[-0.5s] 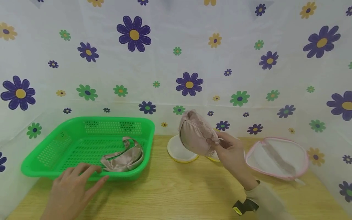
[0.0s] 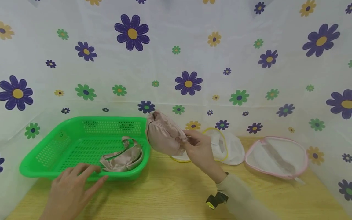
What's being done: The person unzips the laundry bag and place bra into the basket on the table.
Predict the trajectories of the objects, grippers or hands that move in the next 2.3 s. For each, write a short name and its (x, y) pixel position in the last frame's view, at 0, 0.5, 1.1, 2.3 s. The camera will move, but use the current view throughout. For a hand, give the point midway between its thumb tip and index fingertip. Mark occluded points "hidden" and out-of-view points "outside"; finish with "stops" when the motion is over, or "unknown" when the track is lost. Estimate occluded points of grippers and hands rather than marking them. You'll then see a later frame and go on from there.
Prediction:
folded beige-pink satin bra: (164, 134) (141, 133) (117, 157) hidden
right hand: (172, 135) (151, 133) (129, 149) unknown

